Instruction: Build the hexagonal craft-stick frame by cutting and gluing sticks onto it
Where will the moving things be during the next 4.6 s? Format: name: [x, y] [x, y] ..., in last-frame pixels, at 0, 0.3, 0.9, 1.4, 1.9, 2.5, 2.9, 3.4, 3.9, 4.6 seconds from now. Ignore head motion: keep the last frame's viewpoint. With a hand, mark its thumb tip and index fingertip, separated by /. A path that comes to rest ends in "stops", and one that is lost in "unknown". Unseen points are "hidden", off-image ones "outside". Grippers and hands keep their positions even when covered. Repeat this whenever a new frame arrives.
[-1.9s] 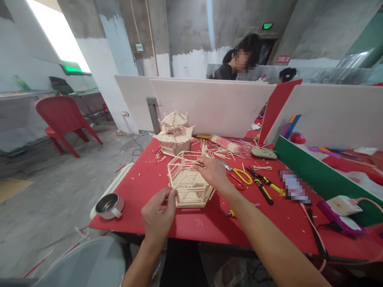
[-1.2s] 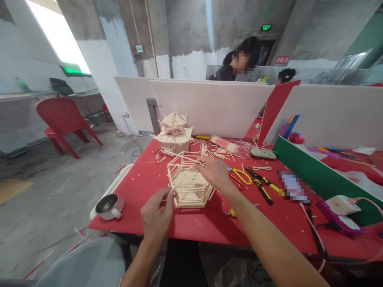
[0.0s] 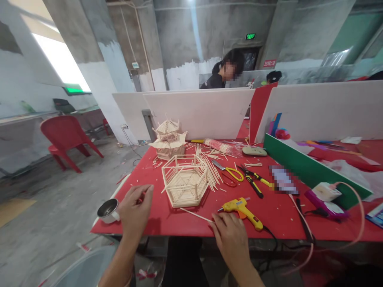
yellow hot glue gun: [241, 208] [239, 206] [245, 195] [204, 156] [199, 156] [199, 156] [199, 157] [199, 156] [200, 158] [197, 156]
left hand: [152, 188]/[152, 189] [172, 170]/[170, 175] [181, 171]/[175, 179] stops
right hand: [217, 221]/[215, 215] [249, 219]/[247, 205] [250, 206]/[249, 199] [204, 165]/[211, 161] [204, 165]/[207, 159] [204, 164]/[207, 159] [205, 164]/[206, 160] [204, 164]/[207, 159] [203, 167]/[207, 162] [200, 165]/[205, 160]

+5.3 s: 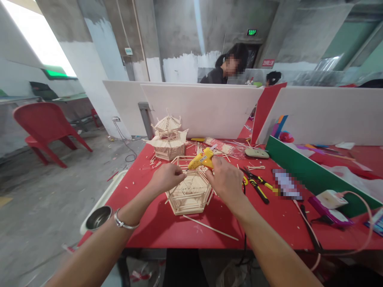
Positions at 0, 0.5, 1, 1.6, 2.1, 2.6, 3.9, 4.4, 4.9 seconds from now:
yellow hot glue gun: [204, 159] [204, 158] [205, 158] [207, 158] [205, 162] [203, 177] [204, 160] [201, 155] [198, 153]
right hand: [210, 168]/[212, 163] [210, 168]/[212, 160] [212, 167]/[214, 162] [213, 167]/[215, 161] [211, 172]/[213, 165] [211, 174]/[211, 174] [204, 167]/[211, 162] [204, 163]/[210, 156] [205, 163]/[207, 153]

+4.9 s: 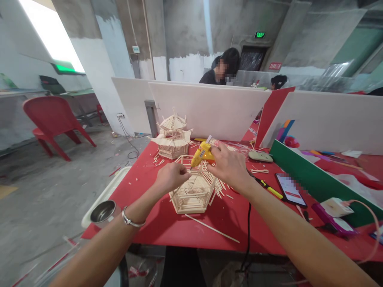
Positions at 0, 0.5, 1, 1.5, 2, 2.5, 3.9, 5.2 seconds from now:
yellow hot glue gun: [203, 153] [200, 153] [199, 153] [199, 153] [200, 152] [201, 153] [200, 186] [198, 187]
right hand: [210, 163]/[212, 153] [211, 159]/[210, 153] [211, 158]/[209, 153] [211, 158]/[209, 152] [211, 158]/[210, 153] [213, 159]/[212, 153] [208, 194]/[210, 185] [208, 195]/[207, 188]

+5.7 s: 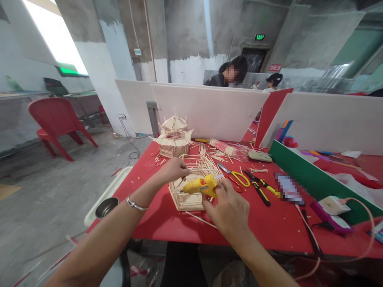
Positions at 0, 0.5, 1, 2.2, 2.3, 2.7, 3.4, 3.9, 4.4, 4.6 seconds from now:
yellow hot glue gun: [203, 186] [208, 191] [210, 193] [213, 196] [212, 196] [214, 191] [223, 192] [260, 205] [252, 206] [251, 208]
left hand: [193, 172]/[184, 180] [192, 172]/[184, 180] [190, 173]/[184, 180] [189, 174]/[184, 180] [188, 173]/[184, 180] [189, 173]/[184, 180] [194, 171]/[184, 178] [167, 178]/[166, 190] [171, 207]/[171, 208] [172, 208]/[173, 209]
right hand: [209, 192]/[213, 188] [213, 198]/[218, 193] [215, 200]/[220, 194] [217, 203]/[222, 198] [217, 203]/[222, 199] [214, 200]/[222, 196] [221, 203]/[229, 194] [258, 214]/[260, 213] [253, 213]/[256, 210] [253, 213]/[257, 208]

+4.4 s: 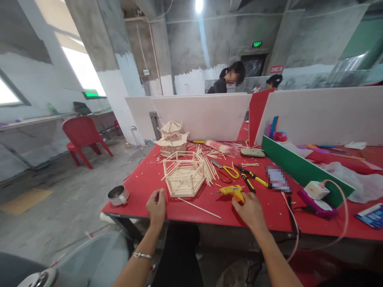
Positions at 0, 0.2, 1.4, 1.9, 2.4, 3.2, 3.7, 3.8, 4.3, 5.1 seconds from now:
yellow hot glue gun: [234, 192] [234, 194] [218, 188] stops
long thin wooden stick: [199, 208] [199, 208] [198, 177] [195, 179] [195, 179] [195, 179] [196, 181] [195, 179] [199, 181] [198, 182]
left hand: [163, 190]/[165, 193] [164, 192]/[166, 194] [182, 189]/[184, 188] [176, 154]/[178, 155] [179, 157]/[184, 159] [180, 158]/[186, 160] [184, 184]/[187, 187] [189, 191]/[191, 196] stops
right hand: [236, 198]/[240, 196] [236, 198]/[241, 196] [202, 183]/[201, 185] [198, 182]/[197, 184] [197, 182]/[197, 185] [197, 181]/[197, 184] [195, 179]/[198, 174] [198, 174]/[198, 174] [194, 172]/[201, 178] [190, 176]/[199, 180]

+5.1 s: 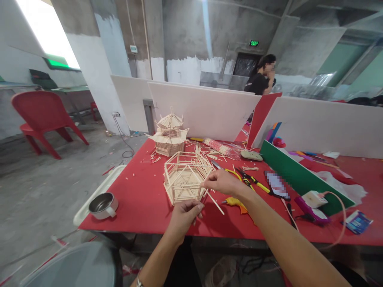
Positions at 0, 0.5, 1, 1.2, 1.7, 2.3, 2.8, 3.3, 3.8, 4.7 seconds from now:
left hand: [205, 205]/[203, 210] [205, 206]/[203, 211] [205, 208]/[204, 213] [204, 206]/[205, 209] [217, 199]/[216, 207] [222, 199]/[220, 207] [222, 200]/[221, 210] [184, 165]/[179, 169] [183, 170]/[180, 177] [183, 169]/[181, 177]
right hand: [203, 186]/[212, 190] [205, 187]/[208, 190] [205, 187]/[207, 191] [207, 188]/[208, 192] [208, 187]/[209, 190] [205, 187]/[207, 190] [206, 187]/[207, 190] [208, 186]/[209, 191] [203, 179]/[205, 183] [205, 183]/[207, 188]

